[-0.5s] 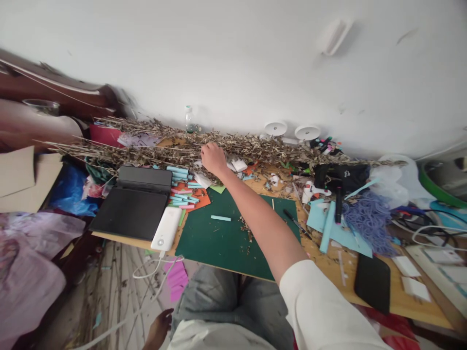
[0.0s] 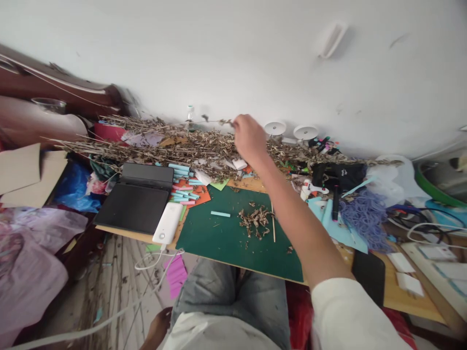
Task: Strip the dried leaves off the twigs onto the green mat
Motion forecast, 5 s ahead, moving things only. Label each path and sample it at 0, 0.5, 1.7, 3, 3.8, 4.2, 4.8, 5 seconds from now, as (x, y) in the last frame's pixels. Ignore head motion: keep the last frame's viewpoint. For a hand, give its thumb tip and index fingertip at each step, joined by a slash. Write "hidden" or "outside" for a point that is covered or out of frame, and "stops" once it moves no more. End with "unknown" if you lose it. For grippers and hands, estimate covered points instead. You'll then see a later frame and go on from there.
long dried plant stalk: (217, 122) (353, 219) (256, 234) (251, 232) (239, 207) (241, 206) (234, 202) (227, 197)
left hand: (175, 317)/(183, 319) (186, 301)/(190, 295) (224, 191)/(226, 190) (233, 193)/(232, 192) (229, 193)/(228, 189) (240, 204)/(239, 202) (226, 197)/(225, 197) (214, 191)/(215, 193)
right hand: (236, 124)/(232, 127) (418, 267)/(414, 256) (394, 333)/(381, 325) (251, 225)/(246, 218) (257, 218)/(253, 218) (256, 203)/(253, 209) (263, 222)/(259, 222) (268, 218)/(263, 222)

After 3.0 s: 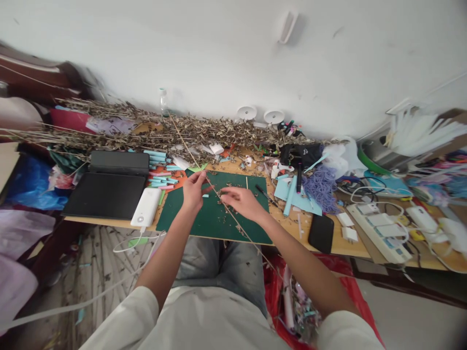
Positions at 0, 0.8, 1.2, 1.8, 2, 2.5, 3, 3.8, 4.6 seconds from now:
long dried plant stalk: (225, 205) (213, 184) (215, 184) (208, 180) (201, 176) (190, 172) (174, 170) (150, 169) (131, 172)
left hand: (206, 172)/(207, 172) (202, 170)/(202, 169) (212, 180)/(213, 180) (199, 175)/(200, 176) (188, 170)/(189, 173) (203, 172)/(207, 172) (180, 166)/(185, 168) (127, 161)/(140, 164) (93, 168)/(105, 165)
right hand: (224, 198)/(220, 194) (229, 192)/(226, 194) (229, 180)/(227, 187) (234, 195)/(232, 197) (239, 192)/(235, 196) (225, 187)/(228, 192) (237, 187)/(238, 190) (245, 186)/(243, 187) (251, 179)/(247, 178)

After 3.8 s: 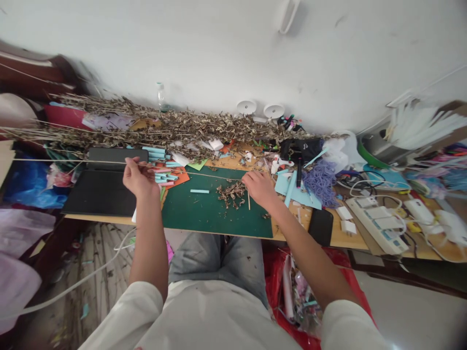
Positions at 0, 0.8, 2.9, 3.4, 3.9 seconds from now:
long dried plant stalk: (150, 165) (130, 168) (249, 280) hidden hidden
left hand: (126, 157)/(139, 159) (92, 165)/(104, 162) (190, 248)/(190, 249) (151, 255)/(145, 256) (111, 272)/(110, 276)

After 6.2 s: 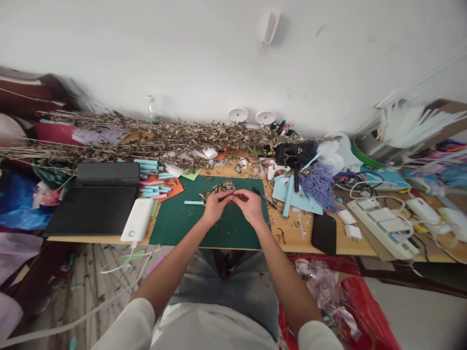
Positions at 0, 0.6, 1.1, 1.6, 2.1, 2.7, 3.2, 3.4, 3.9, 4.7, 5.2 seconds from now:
left hand: (233, 197)/(235, 191) (229, 195)/(228, 192) (229, 198)/(228, 194) (231, 200)/(232, 194) (230, 196)/(229, 194) (231, 201)/(229, 195) (231, 200)/(230, 197) (231, 200)/(231, 196) (228, 202)/(230, 201) (219, 202)/(221, 190) (217, 195)/(218, 185)
right hand: (233, 197)/(232, 194) (235, 192)/(234, 192) (231, 197)/(228, 194) (232, 197)/(230, 194) (233, 199)/(230, 197) (230, 200)/(231, 195) (234, 199)/(232, 196) (232, 201)/(230, 196) (235, 201)/(232, 199) (240, 201)/(236, 202) (256, 198)/(250, 197)

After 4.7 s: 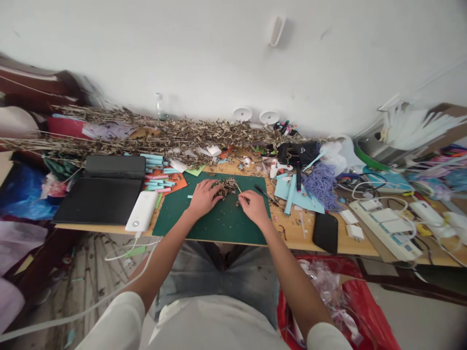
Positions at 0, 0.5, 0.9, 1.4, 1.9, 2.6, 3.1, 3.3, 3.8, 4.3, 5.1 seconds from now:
short pale wooden stick: (239, 189) (239, 189) (239, 189) (239, 189) (239, 189) (246, 197) (256, 196) (256, 197) (249, 201) (255, 196) (256, 197)
small light blue paper tube: (190, 196) (190, 196) (190, 196) (190, 196) (190, 196) (197, 192) (200, 191) (201, 191) (195, 196) stops
left hand: (221, 197)/(224, 186) (219, 190)/(220, 181) (238, 206)/(245, 200) (219, 198)/(221, 187) (211, 178)/(216, 176) (217, 192)/(224, 179) (200, 192)/(203, 185) (203, 191)/(204, 184) (221, 186)/(222, 175) (237, 207)/(233, 177) (224, 194)/(225, 178)
right hand: (242, 197)/(237, 198) (258, 195)/(251, 194) (266, 220)/(261, 218) (237, 186)/(234, 184) (238, 180)/(231, 177) (245, 191)/(243, 188) (253, 189)/(253, 183) (249, 187)/(248, 187) (241, 183)/(239, 178) (255, 191)/(254, 188) (240, 187)/(238, 176)

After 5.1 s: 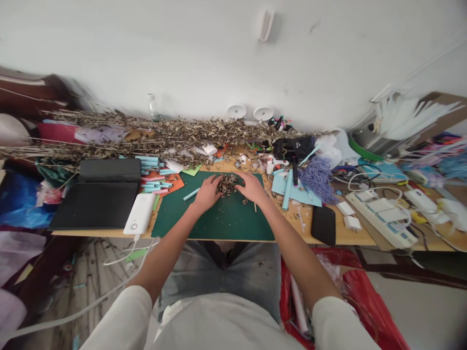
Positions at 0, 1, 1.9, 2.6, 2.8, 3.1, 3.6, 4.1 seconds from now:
left hand: (221, 193)/(222, 177) (227, 185)/(227, 178) (227, 196)/(227, 193) (227, 199)/(227, 195) (226, 199)/(227, 197) (225, 196)/(225, 194) (226, 201)/(225, 197) (226, 197)/(227, 199)
right hand: (237, 185)/(235, 174) (229, 183)/(227, 179) (229, 193)/(225, 192) (228, 197)/(228, 194) (228, 198)/(227, 196) (231, 197)/(229, 196) (229, 201)/(227, 198) (228, 201)/(226, 198)

